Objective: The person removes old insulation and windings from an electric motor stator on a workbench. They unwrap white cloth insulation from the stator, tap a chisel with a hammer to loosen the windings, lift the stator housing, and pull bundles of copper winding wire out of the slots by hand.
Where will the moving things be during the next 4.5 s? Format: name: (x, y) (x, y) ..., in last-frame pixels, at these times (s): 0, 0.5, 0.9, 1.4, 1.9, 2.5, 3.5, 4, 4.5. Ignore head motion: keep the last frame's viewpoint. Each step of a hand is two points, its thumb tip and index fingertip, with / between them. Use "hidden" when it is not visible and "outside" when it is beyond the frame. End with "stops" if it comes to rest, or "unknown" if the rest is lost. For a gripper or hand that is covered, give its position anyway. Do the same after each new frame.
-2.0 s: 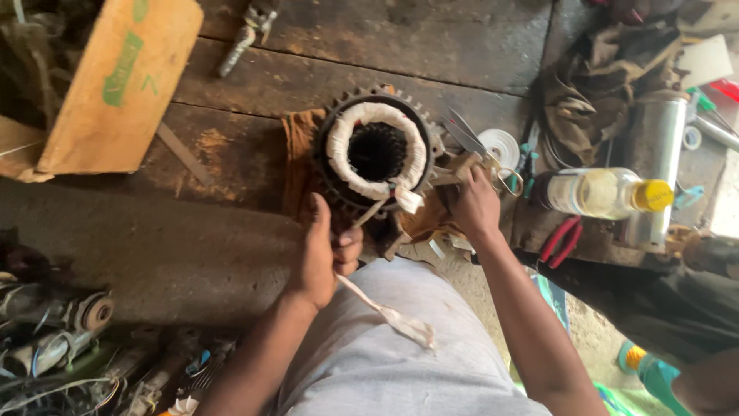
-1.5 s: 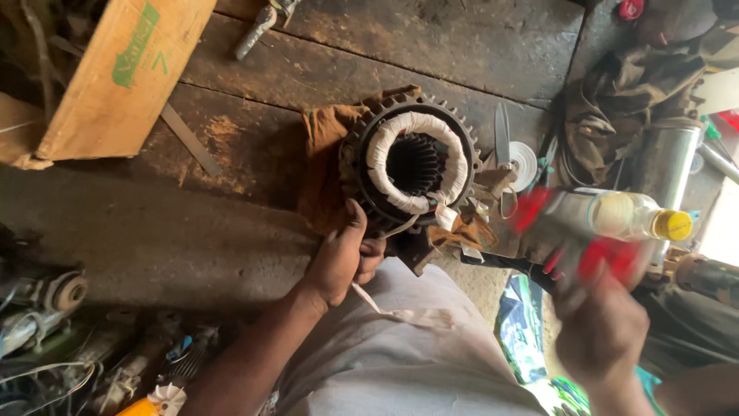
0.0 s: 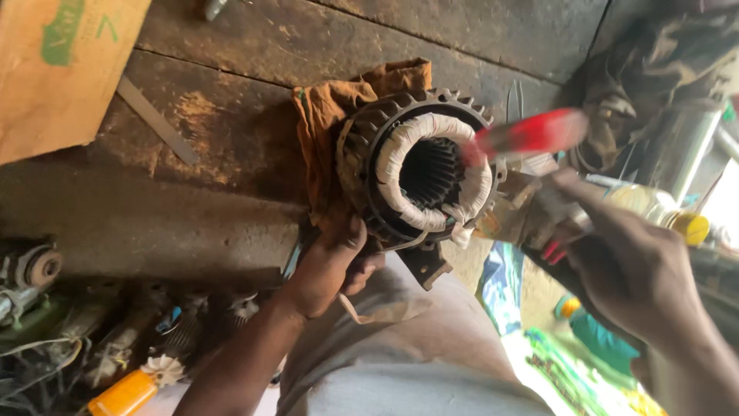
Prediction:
electric motor stator: (425, 171) (426, 161) (417, 154) (439, 177) stops
red-tipped mallet: (540, 162) (508, 137) (491, 146) stops
white cloth tape strip: (350, 306) (378, 248) (343, 254) (437, 241) (317, 300) (395, 257) (416, 253) (415, 257) (424, 268)
left hand: (354, 219)/(380, 228) (358, 195)/(326, 150) (337, 161)/(326, 130) (464, 301)/(450, 296) outside (385, 312)/(377, 289) (412, 297)/(413, 259) (421, 300)/(421, 291) (433, 324)/(441, 320)
right hand: (559, 227)/(560, 175) (533, 148)/(536, 138) (500, 175)/(490, 176) (475, 253)/(465, 241) (497, 291)/(497, 280) (476, 306)/(479, 292) (436, 304)/(434, 295) (442, 302)/(435, 293) (448, 321)/(457, 325)

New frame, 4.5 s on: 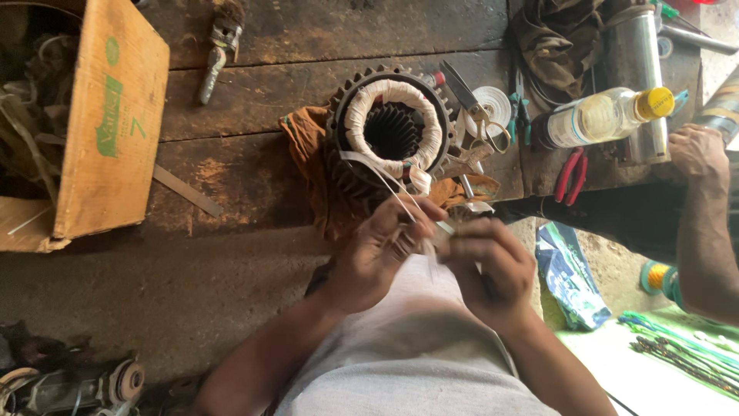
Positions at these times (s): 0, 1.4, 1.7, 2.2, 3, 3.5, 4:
white cloth tape strip: (416, 217) (434, 174) (430, 200) (409, 217) (422, 215) (427, 179) (411, 163)
left hand: (414, 232)/(426, 235) (421, 218)/(428, 206) (406, 217)/(419, 199) (415, 224)/(403, 213) (408, 219)/(405, 206) (407, 183)/(406, 173) (393, 178)/(390, 150)
right hand: (447, 248)/(453, 246) (445, 169)/(452, 157) (426, 234)/(445, 198) (417, 222)/(413, 202) (424, 210)/(421, 193) (443, 178)/(441, 165) (430, 164)/(421, 151)

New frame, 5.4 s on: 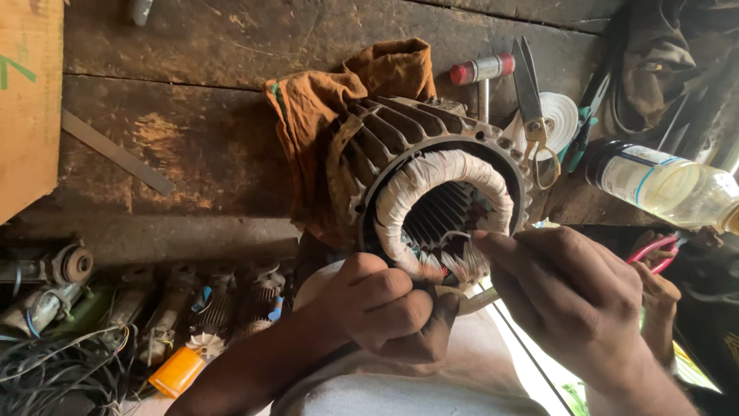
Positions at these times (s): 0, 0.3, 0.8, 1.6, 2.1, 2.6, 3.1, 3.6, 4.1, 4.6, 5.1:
electric motor stator: (432, 206) (433, 209) (420, 184) (438, 188) (435, 174) (433, 172) (425, 164) (419, 167) (419, 167) (432, 175) (435, 190)
red-tipped mallet: (483, 92) (483, 92) (483, 92) (483, 92) (483, 92) (483, 92) (483, 92) (483, 92) (489, 87) (487, 229) (717, 110)
white cloth tape strip: (476, 298) (478, 293) (531, 134) (449, 210) (461, 281) (464, 285) (457, 297) (411, 281) (420, 268) (420, 267) (428, 274)
left hand: (443, 280)/(446, 306) (447, 282)/(441, 306) (445, 277)/(442, 271) (462, 236)/(456, 216) (448, 265)/(446, 247) (459, 274)/(450, 246) (460, 271)/(443, 237) (424, 306)/(411, 281) (431, 312)/(401, 280) (413, 325)/(395, 285) (411, 333)/(401, 291)
right hand: (492, 256)/(487, 234) (499, 283)/(460, 250) (433, 244)/(420, 232) (470, 276)/(452, 271) (460, 311)/(460, 295) (514, 301)/(493, 308) (454, 378)/(455, 368) (573, 245)/(553, 253) (488, 128)/(492, 95) (549, 295)/(541, 263) (641, 234)/(627, 204)

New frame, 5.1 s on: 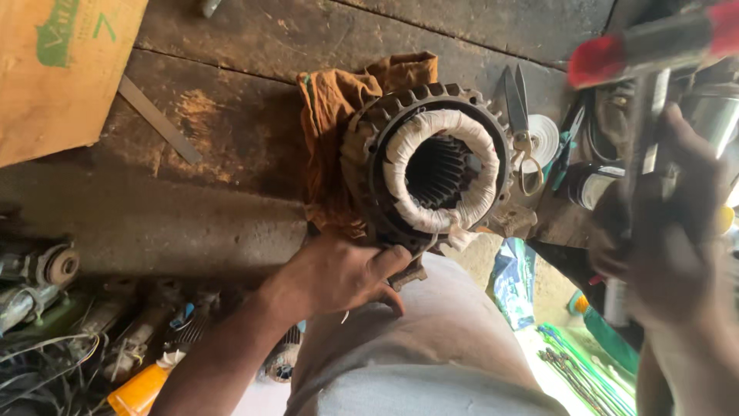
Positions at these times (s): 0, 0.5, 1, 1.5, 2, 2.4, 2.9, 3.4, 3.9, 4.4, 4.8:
electric motor stator: (433, 169) (432, 174) (433, 162) (432, 154) (440, 176) (449, 171) (448, 165) (443, 164) (441, 164) (445, 168) (440, 161)
red-tipped mallet: (652, 98) (499, 173) (576, 110) (515, 116) (529, 157) stops
white cloth tape strip: (423, 248) (423, 253) (465, 230) (471, 206) (428, 248) (433, 239) (439, 244) (437, 245) (454, 225) (458, 223) (439, 233)
left hand: (403, 305)/(397, 260) (406, 307)/(404, 262) (464, 239)/(445, 228) (469, 194)/(443, 199) (420, 269)/(402, 263) (451, 189)/(460, 190) (437, 209)/(446, 195) (449, 211)/(450, 208) (458, 188)/(491, 180) (454, 189)/(482, 188) (458, 180)/(494, 180)
right hand: (604, 201)/(592, 177) (547, 248)/(535, 197) (566, 171)/(580, 129) (523, 154)/(526, 119) (478, 208)/(481, 197) (450, 264)/(444, 246) (458, 268)/(466, 250) (439, 273)/(450, 251) (447, 277)/(460, 256) (453, 249)/(483, 230) (439, 261)/(448, 245)

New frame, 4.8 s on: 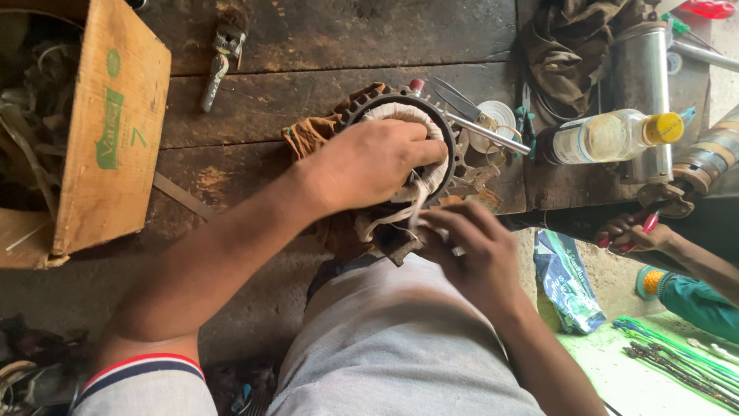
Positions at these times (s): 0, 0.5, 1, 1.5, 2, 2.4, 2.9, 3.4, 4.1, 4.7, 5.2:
electric motor stator: (400, 150) (399, 152) (399, 152) (399, 152) (398, 151) (392, 150) (384, 149) (379, 149) (388, 146) stops
white cloth tape strip: (416, 206) (401, 214) (403, 145) (418, 134) (420, 133) (428, 170) (406, 172) (398, 165) (422, 202) (403, 218) (406, 202)
left hand: (415, 158)/(444, 149) (421, 143)/(419, 134) (341, 91)/(343, 89) (421, 189)/(422, 163) (436, 155)/(420, 138) (431, 201)/(402, 172) (398, 217)/(395, 207) (419, 232)/(403, 253) (421, 228)/(411, 236) (395, 224)/(385, 227) (395, 224)/(404, 209)
right hand: (425, 229)/(426, 212) (429, 234)/(427, 217) (426, 205)/(439, 192) (426, 213)/(442, 195) (419, 183)/(425, 154) (429, 153)/(414, 140) (406, 150)/(386, 139) (399, 119)/(379, 110) (443, 225)/(431, 222) (423, 230)/(414, 210) (413, 241)/(401, 223)

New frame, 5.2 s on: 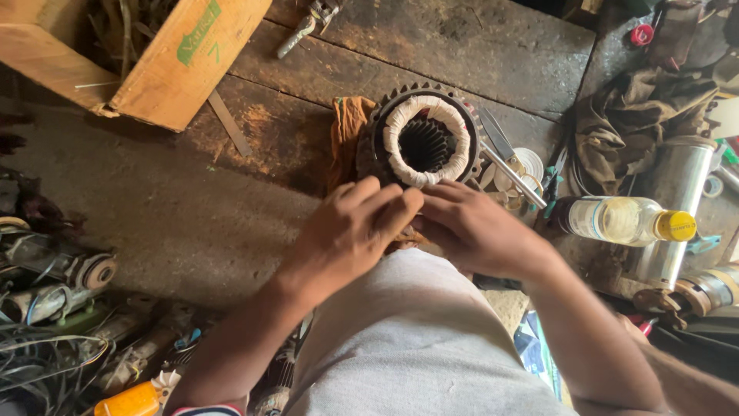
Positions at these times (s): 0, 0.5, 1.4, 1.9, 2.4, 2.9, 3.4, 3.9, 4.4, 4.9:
white cloth tape strip: (418, 192) (440, 185) (434, 201) (449, 245) (430, 208) (427, 211) (422, 207) (408, 155) (419, 182) (423, 200)
left hand: (401, 208)/(415, 195) (431, 194)/(440, 168) (397, 204)/(391, 195) (391, 172)/(364, 183) (406, 226)/(418, 244) (410, 217)/(426, 234) (416, 262)/(418, 233) (424, 212)/(434, 200) (414, 214)/(419, 205) (367, 215)/(368, 214)
right hand: (410, 229)/(406, 210) (434, 217)/(422, 206) (447, 255)/(447, 260) (452, 242)/(460, 236) (457, 304)/(434, 286) (431, 280)/(429, 284) (432, 235)/(427, 215) (429, 231)/(442, 211) (444, 214)/(449, 208) (498, 153)/(505, 159)

